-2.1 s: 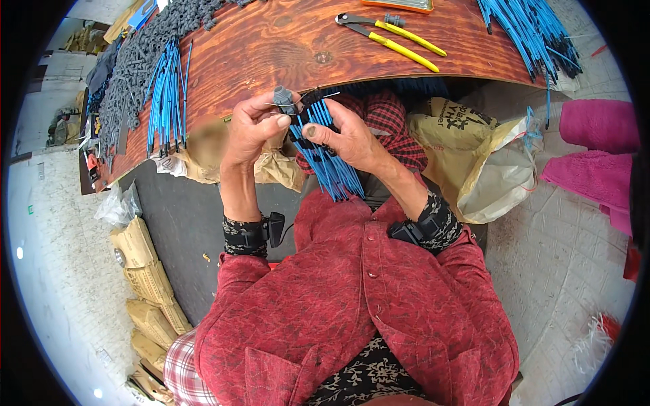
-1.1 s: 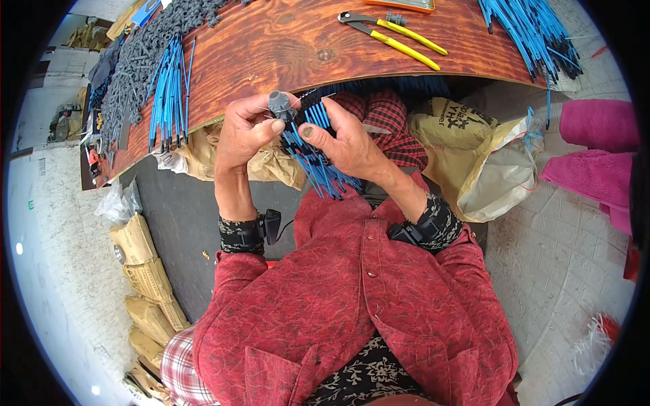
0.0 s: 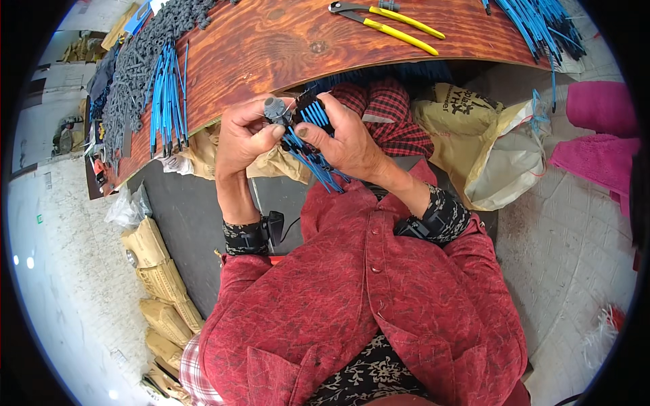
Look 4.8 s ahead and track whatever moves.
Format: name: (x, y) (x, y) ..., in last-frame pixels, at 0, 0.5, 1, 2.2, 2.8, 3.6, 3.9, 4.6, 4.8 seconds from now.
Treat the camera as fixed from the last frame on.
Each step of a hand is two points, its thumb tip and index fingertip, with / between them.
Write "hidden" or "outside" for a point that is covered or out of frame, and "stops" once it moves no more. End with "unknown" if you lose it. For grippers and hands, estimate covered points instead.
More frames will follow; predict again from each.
gray plastic umbrella hub: (274, 109) (275, 108) (276, 104) (290, 103) (286, 101) (253, 122) (248, 131) (255, 133) (266, 123)
bundle of blue umbrella ribs: (311, 147) (312, 148) (313, 146) (321, 148) (315, 147) (293, 152) (292, 157) (292, 155) (306, 152)
left hand: (282, 129)/(289, 106) (285, 133)/(293, 99) (281, 127)/(283, 92) (289, 130)/(293, 103) (288, 124)/(294, 97) (261, 148)/(262, 117) (257, 156)/(258, 124) (261, 160)/(265, 127) (266, 148)/(270, 118)
right hand: (297, 130)/(308, 109) (301, 129)/(303, 106) (301, 127)/(308, 114) (305, 124)/(299, 115) (298, 120)/(298, 113) (275, 142)/(280, 126) (276, 141)/(289, 136) (277, 136)/(282, 135) (285, 126)/(284, 129)

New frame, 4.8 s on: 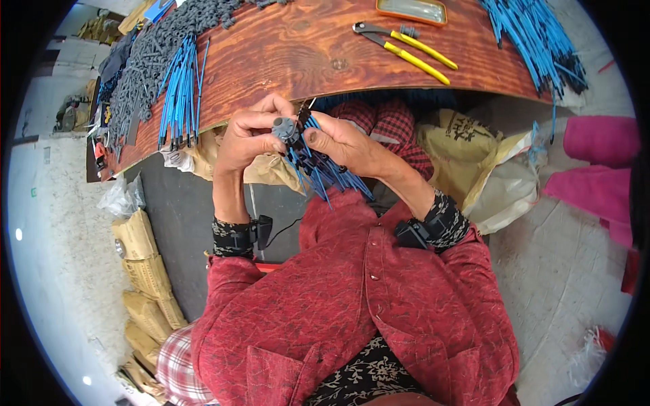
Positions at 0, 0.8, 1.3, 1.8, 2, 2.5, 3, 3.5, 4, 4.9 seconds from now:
gray plastic umbrella hub: (284, 129) (319, 97) (298, 93) (283, 102) (278, 104) (274, 100) (278, 99) (281, 98) (279, 97) (308, 90)
bundle of blue umbrella ribs: (319, 162) (336, 147) (325, 149) (318, 157) (316, 159) (316, 160) (318, 161) (320, 160) (319, 162) (337, 153)
left hand: (282, 153)/(289, 125) (309, 113)/(298, 77) (300, 121)/(280, 81) (293, 120)/(275, 89) (288, 121)/(272, 90) (283, 115)/(270, 88) (286, 113)/(275, 87) (292, 111)/(278, 84) (288, 109)/(279, 84) (309, 110)/(300, 78)
right hand: (304, 135)/(299, 137) (336, 106)/(317, 106) (316, 108)/(315, 105) (308, 116)/(315, 122) (302, 118)/(315, 124) (294, 119)/(309, 123) (295, 121)/(314, 123) (298, 120)/(315, 125) (295, 122)/(314, 126) (320, 109)/(330, 116)

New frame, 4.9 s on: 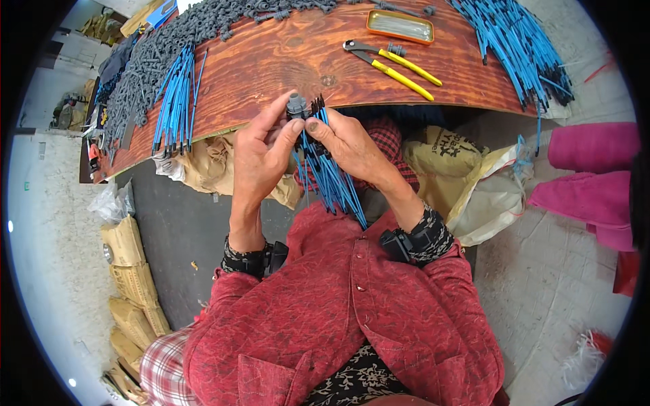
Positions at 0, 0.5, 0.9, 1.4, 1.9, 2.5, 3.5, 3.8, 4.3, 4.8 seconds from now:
gray plastic umbrella hub: (297, 106) (290, 103) (312, 104) (336, 104) (333, 106) (325, 115) (296, 111) stops
bundle of blue umbrella ribs: (323, 166) (321, 166) (328, 162) (339, 158) (338, 160) (336, 164) (318, 158) stops
left hand: (297, 125)/(290, 94) (292, 119)/(289, 92) (302, 121)/(303, 93) (323, 124)/(326, 90) (325, 125)/(324, 95) (317, 133)/(322, 104) (293, 126)/(298, 102) (294, 126)/(299, 100) (298, 138)/(301, 101) (298, 130)/(299, 104)
right hand: (307, 123)/(317, 131) (302, 121)/(312, 126) (323, 120)/(321, 123) (345, 121)/(332, 122) (342, 121)/(331, 124) (332, 130)/(323, 131) (304, 129)/(317, 121) (304, 128)/(319, 121) (306, 128)/(319, 125) (304, 129)/(312, 120)

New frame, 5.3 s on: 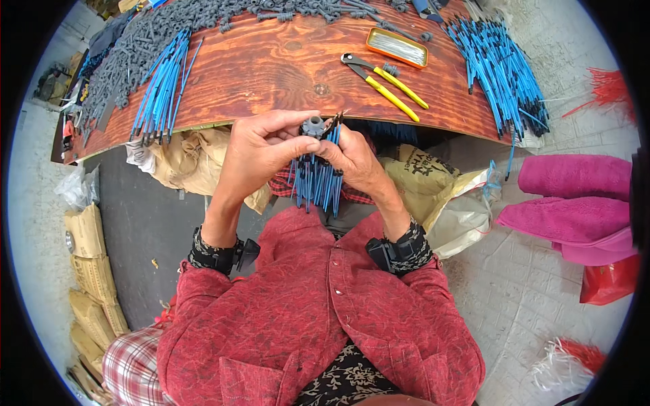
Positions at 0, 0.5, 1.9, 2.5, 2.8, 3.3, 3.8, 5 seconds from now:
gray plastic umbrella hub: (314, 127) (316, 128) (286, 123) (291, 111) (291, 105) (278, 105) (274, 108) (269, 100)
bundle of blue umbrella ribs: (318, 171) (318, 173) (305, 170) (304, 168) (302, 165) (293, 164) (291, 165) (285, 162)
left hand: (310, 145)/(314, 113) (309, 146)/(313, 114) (286, 136)/(296, 116) (288, 124)/(301, 106) (292, 118)/(301, 99) (275, 116)/(288, 99) (273, 122)/(283, 101) (266, 114)/(277, 95)
right hand: (314, 145)/(311, 134) (316, 144)/(312, 137) (295, 144)/(307, 143) (295, 143)/(312, 132) (299, 142)/(310, 132) (292, 127)/(301, 124) (289, 129)/(298, 129) (279, 132)/(286, 118)

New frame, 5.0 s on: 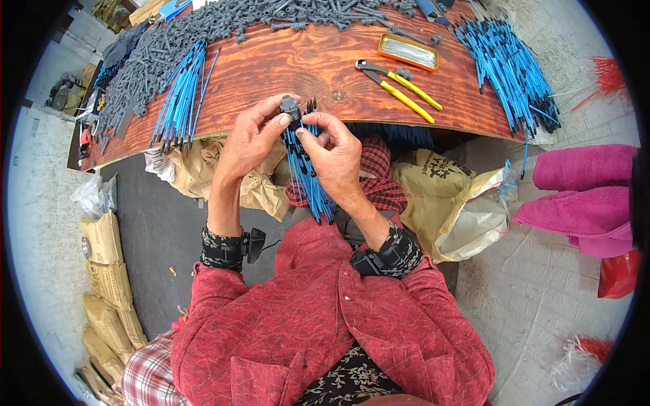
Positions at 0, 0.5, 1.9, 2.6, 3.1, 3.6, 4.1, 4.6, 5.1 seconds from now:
gray plastic umbrella hub: (289, 106) (287, 107) (281, 117) (278, 125) (286, 118) (284, 118) (285, 119) (280, 116) (281, 124)
left hand: (287, 119)/(297, 101) (288, 120)/(294, 102) (288, 126)/(290, 112) (283, 137)/(288, 115) (289, 132)/(296, 113) (285, 128)/(292, 109) (295, 130)/(296, 113) (288, 126)/(287, 100) (288, 132)/(290, 110)
right hand: (301, 136)/(306, 123) (298, 137)/(301, 119) (300, 140)/(307, 129) (296, 140)/(307, 135) (301, 143)/(316, 130) (299, 141)/(306, 134) (300, 143)/(309, 135) (305, 136)/(313, 132) (309, 142)/(316, 140)

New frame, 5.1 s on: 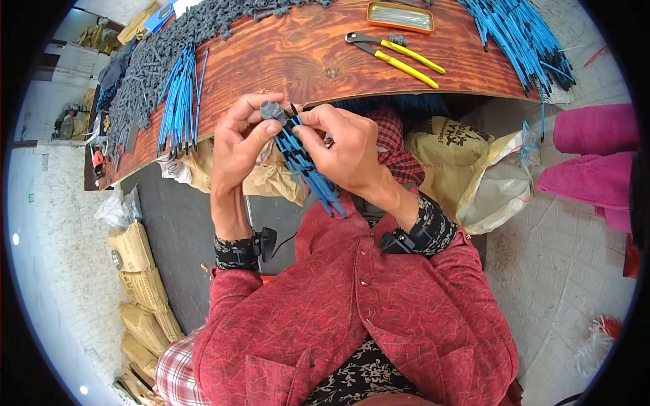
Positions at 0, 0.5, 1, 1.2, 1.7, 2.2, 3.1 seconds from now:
single blue umbrella rib: hidden (313, 119) (330, 121) (331, 115) (324, 113) (317, 119) (311, 117)
left hand: (279, 120)/(279, 96) (281, 133)/(278, 102) (279, 123)/(278, 93) (285, 120)/(282, 89) (282, 115)/(280, 88) stops
right hand: (303, 126)/(309, 122) (301, 136)/(308, 133) (300, 131)/(313, 126) (303, 127)/(315, 122) (306, 127)/(305, 110) (298, 125)/(291, 111) (292, 124)/(295, 115)

